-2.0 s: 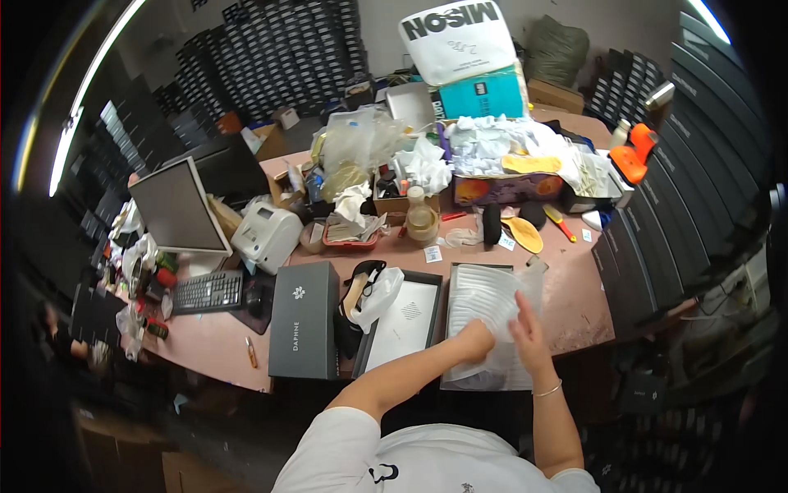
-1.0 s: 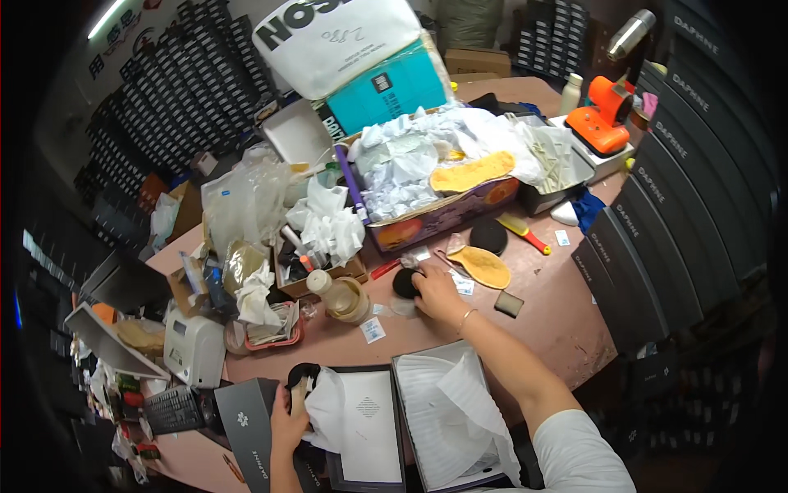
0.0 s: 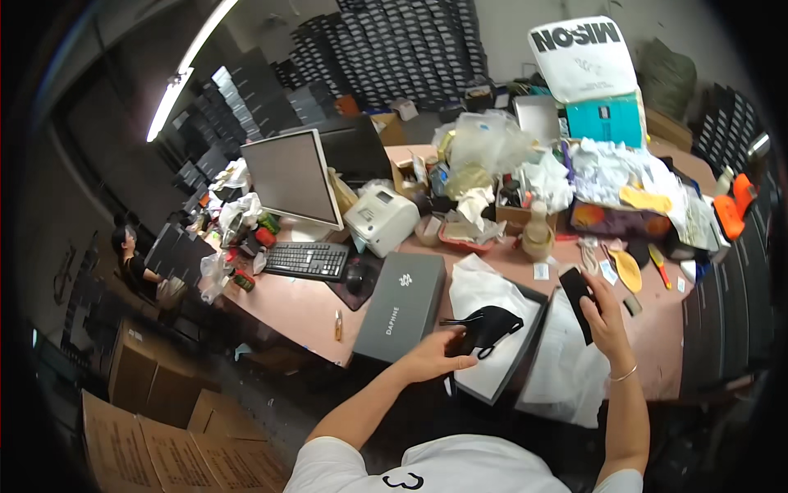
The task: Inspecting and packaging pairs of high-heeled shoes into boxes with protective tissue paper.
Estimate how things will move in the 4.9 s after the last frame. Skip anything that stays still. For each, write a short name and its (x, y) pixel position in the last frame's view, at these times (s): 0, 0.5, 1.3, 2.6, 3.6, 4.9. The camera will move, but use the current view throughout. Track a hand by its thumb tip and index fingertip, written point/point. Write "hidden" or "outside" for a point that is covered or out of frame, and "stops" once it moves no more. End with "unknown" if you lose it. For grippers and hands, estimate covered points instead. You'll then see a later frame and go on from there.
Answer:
black high-heeled shoe: (483, 332) (478, 378) (465, 327) (579, 347) (547, 371) (499, 350)
white translucent shoe bag: (483, 293) (483, 293) (483, 293) (483, 293) (518, 293) (512, 357)
black shoe brush: (579, 303) (532, 331) (615, 261) (614, 281) stops
left hand: (471, 359)/(470, 338) (459, 398)/(470, 354) (459, 358)/(454, 331) (492, 220)/(488, 227) (487, 325)/(497, 321) (514, 449)/(547, 437)
right hand: (582, 303)/(581, 274) (535, 360)/(524, 346) (599, 273)/(604, 254) (570, 418)/(569, 363) (541, 397)/(540, 342) (491, 348)/(483, 332)

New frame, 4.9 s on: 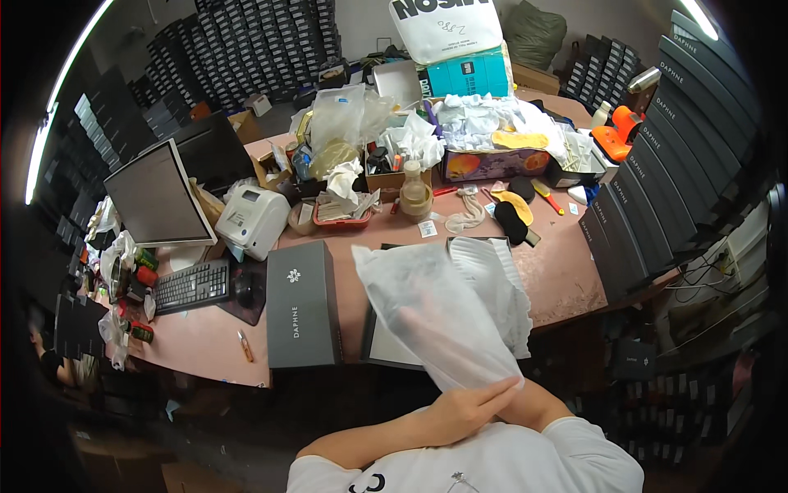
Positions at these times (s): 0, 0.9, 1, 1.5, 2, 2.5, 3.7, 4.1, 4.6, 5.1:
black high-heeled shoe: (425, 314) (462, 302) (482, 275) (485, 276) (477, 292) (478, 290) hidden hidden hidden hidden
white translucent shoe bag: (435, 318) (461, 308) (482, 281) (485, 276) (477, 292) (478, 290) hidden hidden hidden hidden
gray shoebox base: (486, 293) (486, 293) (486, 293) (486, 293) (486, 293) (486, 293) (461, 306) (469, 297) hidden hidden
gray Daphne shoebox lid: (394, 323) (394, 323) (394, 323) (394, 323) (394, 323) (394, 323) (453, 298) (459, 283) hidden hidden
left hand: (481, 404)/(510, 381) (438, 285)/(409, 261) (470, 281)/(450, 266) (499, 293)/(487, 281) (482, 341)/(480, 312) (483, 352)/(480, 337) (429, 309)/(424, 298) (435, 306)/(447, 298) unknown
right hand: (413, 316)/(397, 303) (470, 347)/(477, 302) (479, 315)/(492, 283) (491, 300)/(505, 282) (473, 290)/(474, 266) (479, 276)/(479, 268) (490, 310)/(492, 300) (498, 298)/(500, 276) unknown

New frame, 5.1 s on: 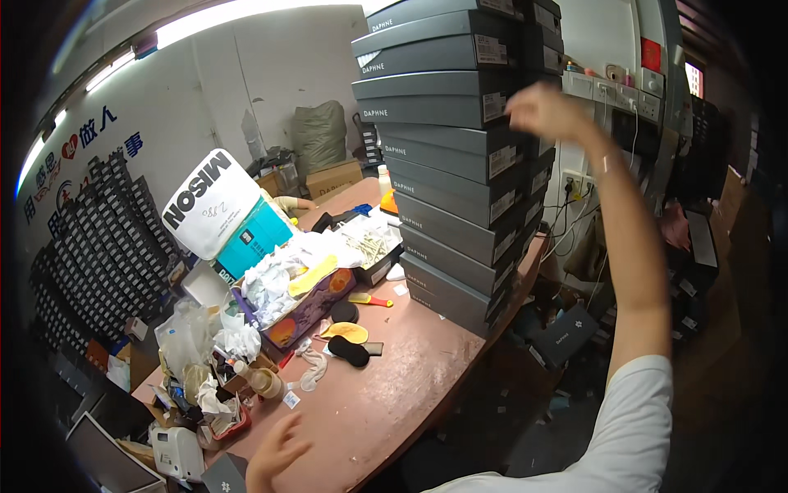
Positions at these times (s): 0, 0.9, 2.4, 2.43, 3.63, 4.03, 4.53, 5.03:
gray Daphne shoebox lid: (225, 477) (319, 448) (276, 487) outside stops
gray shoebox base: hidden (319, 460) (297, 450) stops
white ribbed foam sheet: hidden hidden (335, 442) (336, 440) (301, 456) (301, 456) (301, 456) (320, 441)
small tags and sachets: hidden hidden hidden hidden (329, 451) (331, 469) (350, 466) (359, 469)
shoe wrapped in white bag: hidden hidden hidden hidden (323, 420) (328, 425) (374, 388) (350, 410)
left hand: (302, 448)/(294, 418) (323, 470)/(331, 470) outside/(253, 488) (264, 492)/(255, 485) (332, 450)/(329, 440) (312, 466)/(311, 456) (336, 460)/(336, 451) (342, 447)/(346, 443)
right hand: (517, 124)/(511, 116) (375, 423)/(378, 432) (375, 445)/(360, 427) (377, 442)/(365, 428) (348, 467)/(330, 453) (357, 457)/(361, 450) (395, 401)/(388, 387) (389, 386)/(385, 391)

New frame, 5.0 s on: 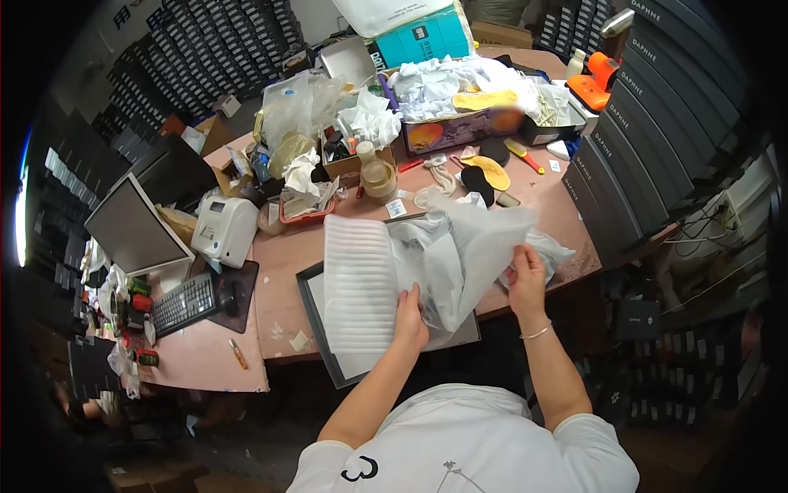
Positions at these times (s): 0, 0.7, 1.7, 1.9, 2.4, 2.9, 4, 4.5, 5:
white ribbed foam sheet: (425, 274) (462, 267) (435, 260) stops
small tags and sachets: (418, 300) (427, 284) stops
black high-heeled shoe: (431, 261) (431, 261) (433, 264) (425, 255) (381, 299) (358, 307) (400, 296) (409, 304) (464, 228)
white translucent shoe bag: (431, 259) (431, 259) (432, 261) (425, 250) (375, 297) (355, 303) (390, 282) (354, 271) (357, 268)
left hand: (416, 287)/(418, 284) (394, 292)/(387, 290) (390, 298)/(385, 283) (390, 264)/(409, 256) (370, 293)/(366, 280) (366, 310)/(354, 297) (353, 306)/(359, 279) (230, 190)/(250, 177) (316, 272)/(321, 249)
right hand: (516, 249)/(509, 251) (465, 293)/(473, 256) (428, 253)/(421, 221) (432, 229)/(433, 211) (409, 288)/(412, 265) (399, 313)/(404, 306) (429, 312)/(424, 286) (460, 325)/(448, 291) (504, 262)/(499, 244)

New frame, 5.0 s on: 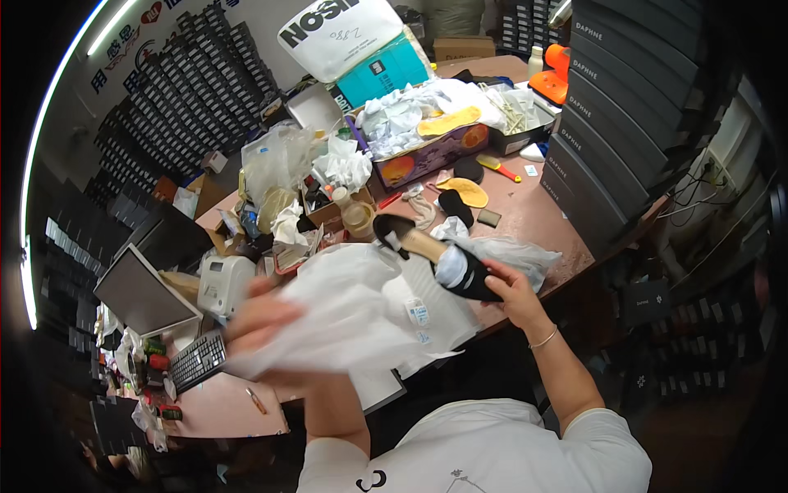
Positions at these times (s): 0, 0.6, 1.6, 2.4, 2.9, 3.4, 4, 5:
black high-heeled shoe: (437, 256) (414, 346) (395, 353) (383, 353) (387, 355) (382, 358) (374, 351) (359, 364)
white translucent shoe bag: (339, 314) (375, 289) stops
wad of tissue stuffing: (451, 265) (420, 329) hidden hidden hidden hidden (365, 327) (413, 319)
left hand: (290, 329)/(292, 308) (394, 331)/(418, 329) (357, 343)/(382, 323) (343, 343)/(374, 330) (354, 344)/(375, 327) (346, 350)/(366, 338) (332, 351)/(373, 344) (323, 364)/(361, 352)
right hand: (485, 279)/(478, 262) (420, 297)/(411, 275) (389, 346)/(373, 315) (372, 346)/(364, 320) (377, 345)/(362, 317) (370, 352)/(359, 326) (386, 336)/(381, 327) (403, 345)/(399, 337)

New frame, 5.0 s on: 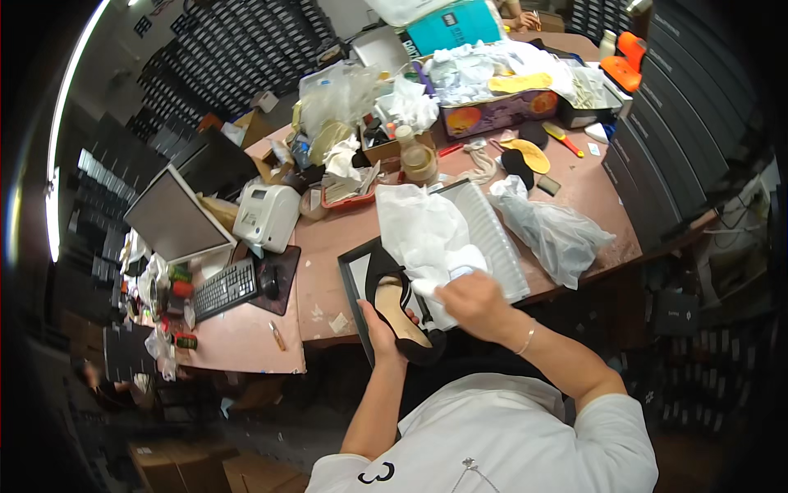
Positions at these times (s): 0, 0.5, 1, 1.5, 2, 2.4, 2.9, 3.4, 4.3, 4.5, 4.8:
black high-heeled shoe: (398, 308) (416, 308) (433, 331) (440, 346) (423, 302) (431, 325) (417, 317) (413, 324) (443, 320) (427, 320) (372, 313)
wad of tissue stuffing: (463, 270) (463, 269) (463, 269) (463, 269) (463, 269) (463, 269) (459, 282) (407, 302) (442, 298) (417, 290) hidden
white toe-shaped insert: (431, 291) (473, 240) (473, 240) (473, 240) (490, 226) (423, 310) (409, 301) (405, 294) hidden hidden hidden
left hand: (361, 301)/(402, 296) (381, 317)/(392, 290) (381, 280)/(398, 271) (410, 285)/(425, 272) (388, 296)/(429, 285) (433, 323)/(426, 305) (408, 306)/(426, 308) (394, 314)/(423, 316) (429, 310)/(445, 309) (416, 311)/(434, 309) (378, 299)/(406, 282)
right hand: (449, 294)/(447, 284) (385, 305)/(380, 294) (392, 332)/(406, 321) (453, 357)/(436, 351) (485, 248)/(482, 227) (440, 299)/(444, 286) (454, 293)/(450, 278) (460, 287)/(446, 255) (435, 299)/(436, 251) (417, 293)/(410, 253) (431, 355)/(418, 314)

